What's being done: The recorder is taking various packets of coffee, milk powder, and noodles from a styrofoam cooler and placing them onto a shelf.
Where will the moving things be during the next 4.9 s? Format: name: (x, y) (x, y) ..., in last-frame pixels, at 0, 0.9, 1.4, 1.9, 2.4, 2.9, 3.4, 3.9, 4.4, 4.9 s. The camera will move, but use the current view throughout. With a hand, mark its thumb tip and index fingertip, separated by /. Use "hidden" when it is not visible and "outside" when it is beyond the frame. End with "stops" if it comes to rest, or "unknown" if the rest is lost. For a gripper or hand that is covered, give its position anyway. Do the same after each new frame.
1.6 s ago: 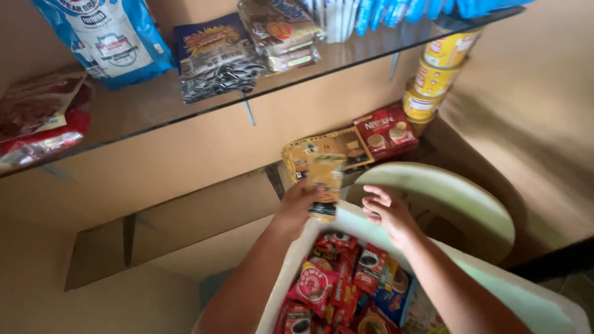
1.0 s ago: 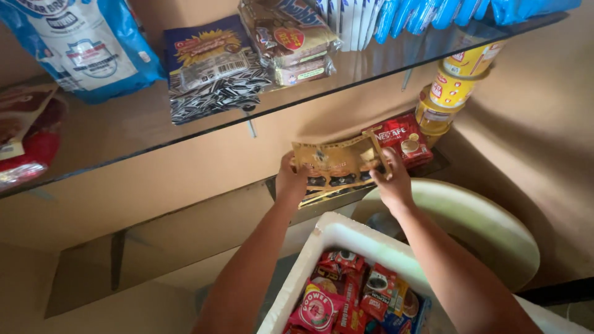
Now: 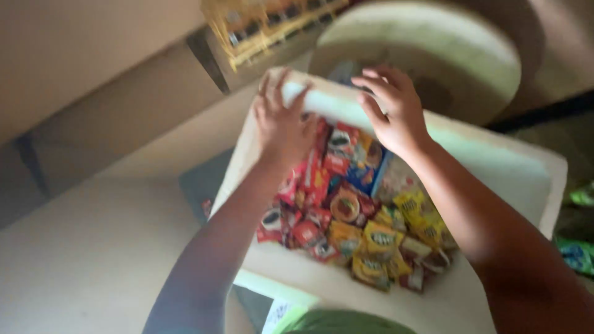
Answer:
long yellow Tang sachet strip: (379, 252) (379, 252) (380, 219) (356, 202) (389, 191) (402, 200) (454, 296) (434, 301) (516, 226) hidden
yellow Maggi Magic Sarap sachet strip: (420, 216) (420, 216) (424, 191) (435, 208) stops
left hand: (317, 119)/(308, 87) (322, 223)/(331, 215) (374, 205)/(372, 181) (352, 218)/(347, 208) (351, 171)/(347, 166) (361, 160)/(348, 144) (341, 169)/(340, 149) (416, 183)/(414, 170) (313, 81)/(346, 64) (464, 152)/(522, 61)
right hand: (359, 97)/(358, 79) (384, 230)/(378, 211) (424, 193)/(432, 184) (381, 227)/(381, 211) (369, 217)/(371, 197) (384, 209)/(377, 196) (465, 177)/(477, 175) (404, 192)/(398, 147) (548, 158)/(533, 120) outside/(582, 61)

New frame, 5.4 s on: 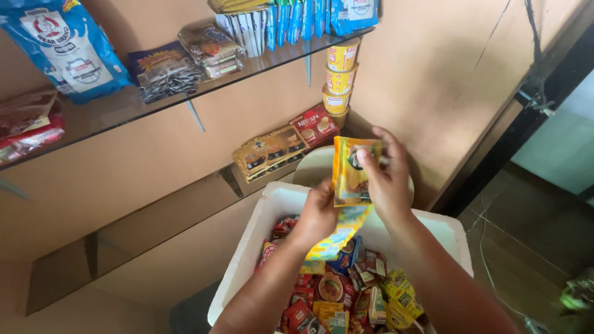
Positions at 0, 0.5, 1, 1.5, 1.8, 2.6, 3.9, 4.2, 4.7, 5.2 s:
long yellow Tang sachet strip: (353, 186) (346, 183) (325, 202) (337, 187) (311, 224) (315, 187) (249, 5) outside outside outside
left hand: (340, 192)/(350, 179) (334, 218)/(332, 212) (302, 193)/(309, 182) (308, 238)/(310, 229) (296, 223)/(301, 207) (286, 205)/(272, 187) (260, 41)/(228, 2) outside outside outside
right hand: (361, 153)/(372, 133) (358, 148)/(355, 142) (336, 177)/(330, 163) (357, 162)/(347, 151) (325, 204)/(318, 193) (345, 165)/(331, 163) (269, 56)/(273, 8) (262, 0)/outside (264, 6)/outside (265, 3)/outside

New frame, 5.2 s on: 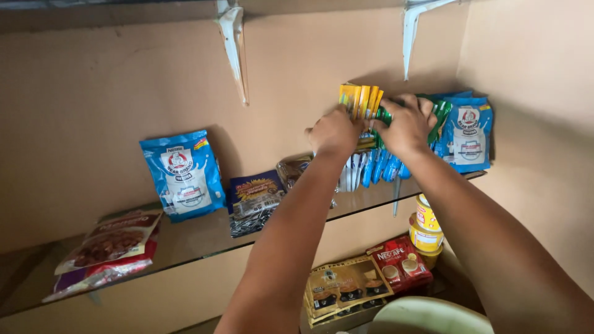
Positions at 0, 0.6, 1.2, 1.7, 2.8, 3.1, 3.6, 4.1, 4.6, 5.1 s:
left hand: (367, 123)/(346, 118) (393, 167)/(391, 162) outside outside outside outside outside (379, 310)/(379, 310) outside/(354, 317) outside
right hand: (371, 125)/(380, 103) (399, 167)/(404, 152) outside outside outside outside outside outside outside outside

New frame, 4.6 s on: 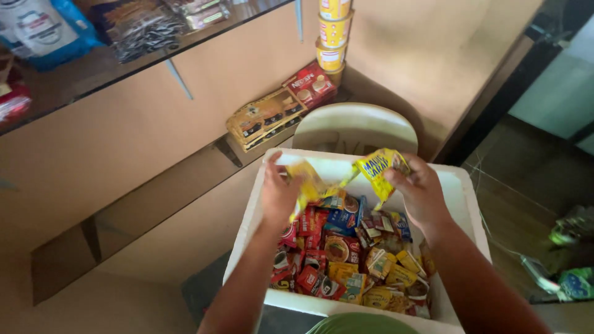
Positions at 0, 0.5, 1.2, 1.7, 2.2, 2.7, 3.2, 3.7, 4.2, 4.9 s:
yellow Maggi Magic Sarap sachet strip: (357, 174) (350, 191) (357, 175) (352, 179) (368, 164) (382, 156) (355, 169) (333, 165) (263, 136) outside
left hand: (302, 176)/(280, 155) (326, 180)/(335, 166) (330, 181)/(334, 187) (335, 172)/(330, 168) (328, 180)/(334, 184) (362, 209)/(350, 183) (323, 170)/(329, 158) (341, 181)/(305, 159) (279, 154)/(255, 120) (196, 32)/outside
right hand: (389, 173)/(387, 164) (366, 182)/(361, 171) (373, 154)/(366, 153) (358, 166)/(346, 159) (383, 146)/(371, 138) (394, 131)/(378, 124) (362, 153)/(352, 141) (345, 156)/(331, 155) (287, 146)/(290, 109) outside

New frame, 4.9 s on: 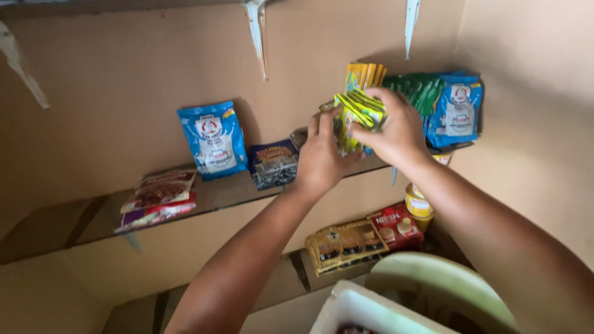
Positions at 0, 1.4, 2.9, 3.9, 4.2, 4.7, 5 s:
yellow Maggi Magic Sarap sachet strip: (357, 117) (344, 89) (335, 88) (329, 91) (333, 94) hidden hidden
left hand: (362, 156)/(336, 106) (339, 104)/(328, 80) (330, 104)/(323, 86) (323, 107)/(303, 90) (321, 116)/(299, 99) (403, 220)/(407, 212) (436, 327)/(438, 323)
right hand: (352, 126)/(369, 93) (353, 107)/(352, 77) (340, 118)/(346, 92) (349, 126)/(357, 99) (353, 142)/(362, 113) (405, 229)/(405, 222) outside/(427, 333)

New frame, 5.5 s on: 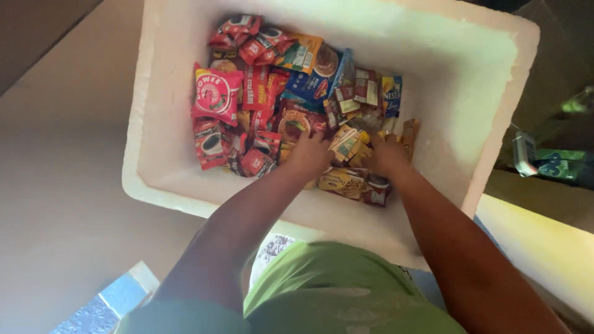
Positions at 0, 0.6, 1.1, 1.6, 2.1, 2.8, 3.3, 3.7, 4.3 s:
bunch of orange-yellow Tang sachets: (299, 166) (304, 162) (310, 158) (327, 151) (316, 130) (363, 122) (333, 174) (320, 104) hidden
left hand: (322, 170)/(328, 157) (294, 151)/(302, 137) (311, 130)/(305, 125) (300, 123)/(302, 121) (303, 169)/(310, 127) (287, 70)/(284, 65) (305, 3)/outside outside unknown
right hand: (363, 163)/(368, 129) (345, 150)/(357, 121) (323, 155)/(325, 132) (339, 137)/(334, 132) (336, 115)/(324, 96) (416, 57)/(390, 23) (377, 45)/(332, 13) outside unknown

